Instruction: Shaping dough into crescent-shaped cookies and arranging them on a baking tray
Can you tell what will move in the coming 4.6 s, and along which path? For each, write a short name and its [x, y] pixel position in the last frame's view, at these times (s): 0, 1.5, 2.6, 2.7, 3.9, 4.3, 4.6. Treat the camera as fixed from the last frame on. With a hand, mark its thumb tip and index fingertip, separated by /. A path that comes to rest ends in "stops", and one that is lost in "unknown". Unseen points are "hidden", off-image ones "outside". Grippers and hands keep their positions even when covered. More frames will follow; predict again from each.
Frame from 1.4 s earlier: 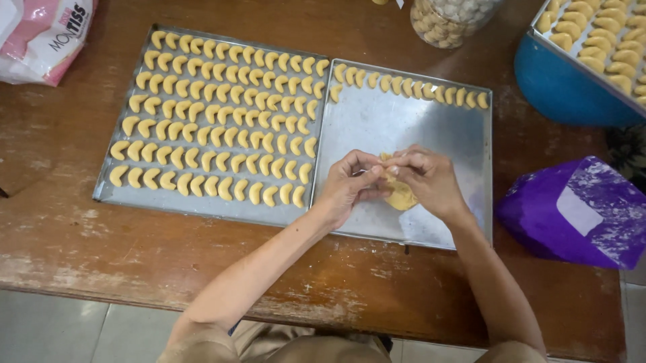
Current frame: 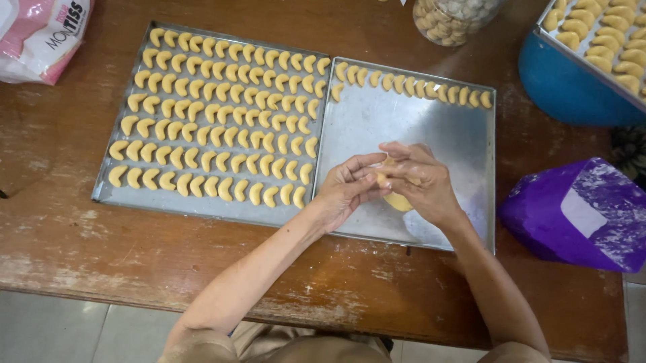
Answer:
small crescent dough piece: [382, 179] [377, 182] [333, 193] [339, 190] hidden [344, 191] [362, 183]
left hand: [375, 174]/[382, 158] [373, 172]/[380, 174] [301, 130]/[351, 120] [321, 140]/[369, 133] [307, 131]/[357, 122] [321, 142]/[369, 136] [343, 147]/[379, 147]
right hand: [379, 184]/[378, 168] [392, 179]/[392, 165] [344, 253]/[329, 198] [341, 236]/[334, 177] [343, 265]/[326, 191] [355, 207]/[354, 172] [368, 190]/[371, 181]

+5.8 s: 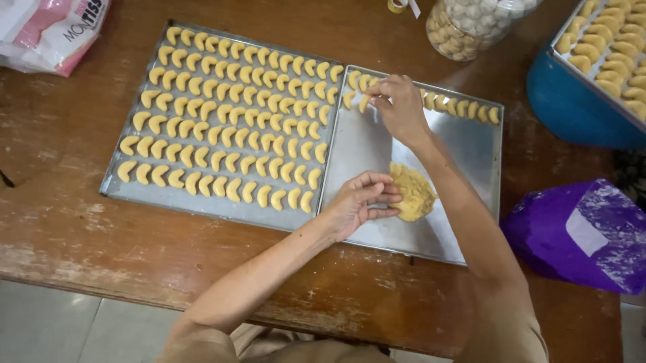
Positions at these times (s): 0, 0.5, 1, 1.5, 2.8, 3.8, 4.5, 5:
small crescent dough piece: hidden hidden hidden [400, 163] [406, 183] [399, 197] [395, 192] [395, 189]
left hand: [384, 184]/[391, 180] [384, 185]/[391, 182] [385, 188]/[390, 185] [384, 188]/[390, 185] [395, 184]/[397, 165] [397, 190]/[402, 183] [395, 187]/[401, 179] [391, 183]/[395, 194]
right hand: [367, 99]/[366, 95] [363, 103]/[363, 100] [397, 179]/[395, 161] [402, 161]/[400, 159] [413, 188]/[413, 173] [397, 202]/[396, 185] [398, 190]/[394, 181] [389, 203]/[396, 168]

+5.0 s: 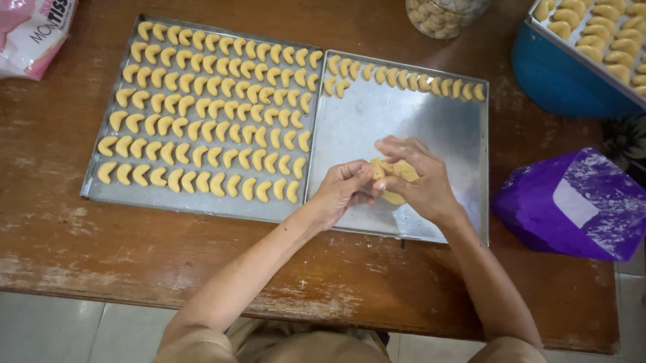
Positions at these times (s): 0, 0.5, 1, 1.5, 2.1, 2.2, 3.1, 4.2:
small crescent dough piece: [376, 172] [373, 173] [335, 210] hidden hidden hidden [332, 186] [381, 172]
left hand: [373, 167]/[379, 177] [368, 158]/[379, 171] [313, 131]/[360, 127] [308, 129]/[355, 120] [307, 127]/[362, 118] [297, 123]/[349, 110] [312, 132]/[362, 123] [378, 166]/[384, 172]
right hand: [370, 186]/[375, 150] [371, 189]/[371, 157] [333, 224]/[328, 190] [332, 259]/[314, 191] [339, 257]/[325, 181] [339, 262]/[321, 191] [332, 248]/[326, 173] [385, 175]/[381, 160]

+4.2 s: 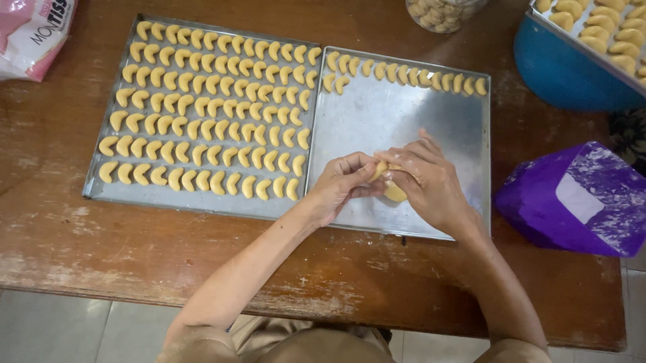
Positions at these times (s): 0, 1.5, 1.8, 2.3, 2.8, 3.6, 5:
left hand: [377, 163]/[383, 170] [376, 165]/[379, 171] [370, 158]/[387, 167] [369, 161]/[372, 170] [362, 154]/[379, 156] [376, 171]/[374, 157] [369, 166]/[376, 150]

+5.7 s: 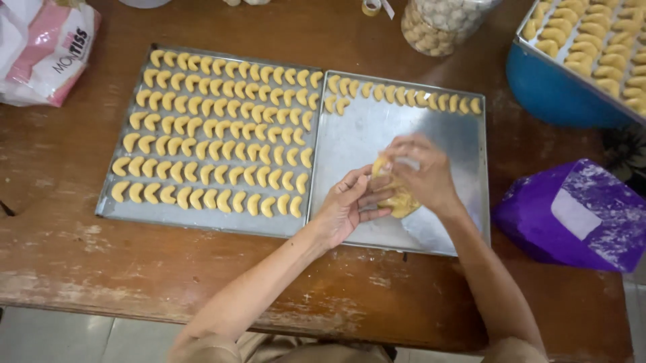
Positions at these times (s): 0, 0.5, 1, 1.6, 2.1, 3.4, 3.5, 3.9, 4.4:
small crescent dough piece: [378, 164] [357, 106] stops
small dough piece: hidden hidden hidden hidden hidden [414, 152] [414, 153] [383, 186] [374, 184]
left hand: [366, 175]/[377, 168] [374, 192]/[381, 182] [374, 192]/[380, 183] [374, 192]/[380, 184] [374, 193]/[380, 186] [376, 195]/[383, 186] [376, 194]/[383, 185] [372, 183]/[374, 176] [370, 181]/[379, 178]
right hand: [385, 165]/[386, 156] [359, 108]/[359, 99] [357, 106]/[356, 108] [394, 179]/[393, 165] [395, 162]/[396, 161] [418, 149]/[416, 139] [419, 150]/[416, 140] [384, 183]/[377, 175] [371, 181]/[380, 178]

